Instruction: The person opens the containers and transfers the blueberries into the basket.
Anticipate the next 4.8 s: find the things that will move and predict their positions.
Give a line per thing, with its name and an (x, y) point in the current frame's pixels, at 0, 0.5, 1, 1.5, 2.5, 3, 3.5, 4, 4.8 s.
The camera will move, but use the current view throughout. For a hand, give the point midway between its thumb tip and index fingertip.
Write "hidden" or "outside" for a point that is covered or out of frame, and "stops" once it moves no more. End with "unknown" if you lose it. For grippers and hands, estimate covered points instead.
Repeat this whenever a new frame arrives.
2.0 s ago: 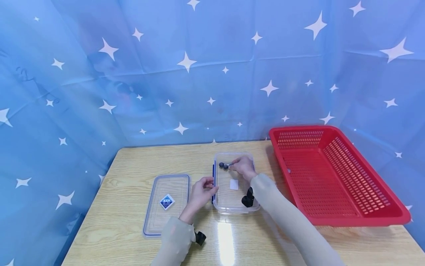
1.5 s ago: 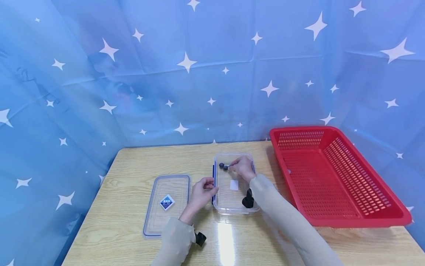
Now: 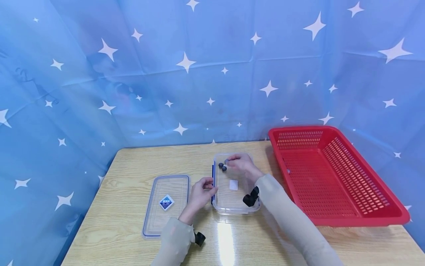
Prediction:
light blue blueberry: (226, 162) (231, 153) (243, 144) (263, 138) (306, 143) (310, 152) (288, 163) stops
right hand: (233, 162) (236, 152) (249, 143) (270, 138) (312, 142) (317, 151) (317, 149) (300, 144) (266, 142)

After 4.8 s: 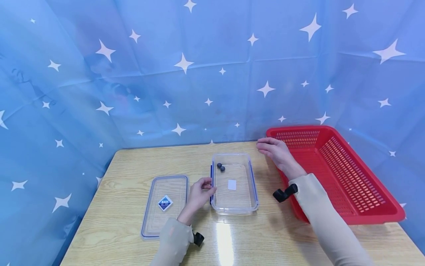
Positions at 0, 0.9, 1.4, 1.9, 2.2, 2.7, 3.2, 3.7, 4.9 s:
dark blueberry: (222, 168) (222, 168) (222, 168) (222, 168) (222, 168) (223, 168) (223, 169) (223, 169) (225, 154)
right hand: (264, 142) (241, 149) (232, 158) (229, 162) (229, 163) (228, 165) (227, 168) (227, 169) (230, 155)

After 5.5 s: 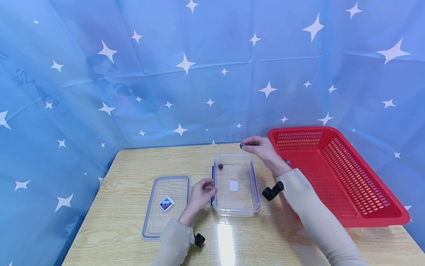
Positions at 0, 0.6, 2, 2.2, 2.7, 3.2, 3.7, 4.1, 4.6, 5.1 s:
dark blueberry: (242, 146) (267, 143) (315, 153) (316, 155) (305, 170) stops
right hand: (248, 145) (272, 142) (319, 152) (320, 154) (323, 154) (306, 147) (278, 144) (262, 145) (248, 148) (235, 153)

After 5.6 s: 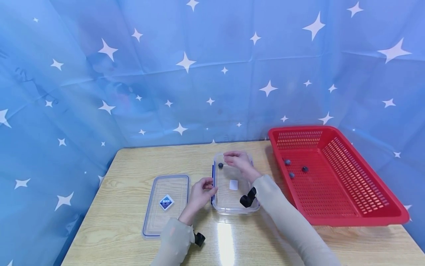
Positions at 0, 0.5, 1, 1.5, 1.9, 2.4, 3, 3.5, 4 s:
dark blueberry: (220, 166) (220, 166) (220, 166) (219, 169) (219, 168) (224, 160) (238, 150) (260, 145) (288, 148)
right hand: (230, 157) (229, 161) (227, 165) (225, 170) (226, 169) (230, 160) (245, 149) (267, 145) (295, 148)

